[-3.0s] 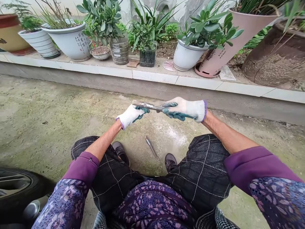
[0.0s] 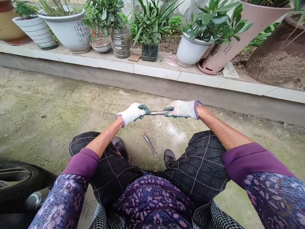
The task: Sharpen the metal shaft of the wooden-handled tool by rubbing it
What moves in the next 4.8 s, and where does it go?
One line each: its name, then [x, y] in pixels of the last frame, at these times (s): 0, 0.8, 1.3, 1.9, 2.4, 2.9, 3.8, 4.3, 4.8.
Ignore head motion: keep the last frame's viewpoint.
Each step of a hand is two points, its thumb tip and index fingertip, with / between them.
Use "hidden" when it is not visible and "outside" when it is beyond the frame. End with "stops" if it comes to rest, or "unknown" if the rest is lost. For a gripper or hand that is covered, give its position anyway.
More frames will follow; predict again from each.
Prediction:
wooden-handled metal tool: [158, 113] [154, 99] [158, 112] [156, 106] [159, 104] [159, 109] [159, 118] [160, 95] [157, 117]
left hand: [147, 113]/[148, 114] [146, 108]/[149, 108] [149, 114]/[149, 115] [145, 109]/[149, 110] [149, 109]/[150, 110] [145, 104]/[149, 104] [144, 114]/[147, 114] [146, 108]/[150, 107] [145, 113]/[149, 113]
right hand: [167, 116]/[166, 117] [161, 106]/[159, 107] [165, 115]/[165, 116] [163, 111]/[159, 112] [163, 109]/[164, 110] unknown

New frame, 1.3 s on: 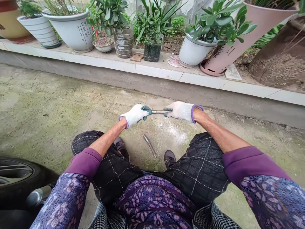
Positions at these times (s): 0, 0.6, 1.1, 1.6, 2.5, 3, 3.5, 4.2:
wooden-handled metal tool: [160, 112] [158, 106] [161, 104] [161, 109] [161, 118] [163, 96] [159, 117] [158, 109]
left hand: [151, 114]/[151, 115] [147, 109]/[151, 110] [151, 109]/[152, 110] [148, 104]/[151, 104] [146, 114]/[149, 114] [148, 108]/[152, 107] [147, 113]/[150, 113] [146, 107]/[150, 108]
right hand: [166, 116]/[167, 116] [166, 112]/[161, 112] [165, 109]/[166, 110] unknown

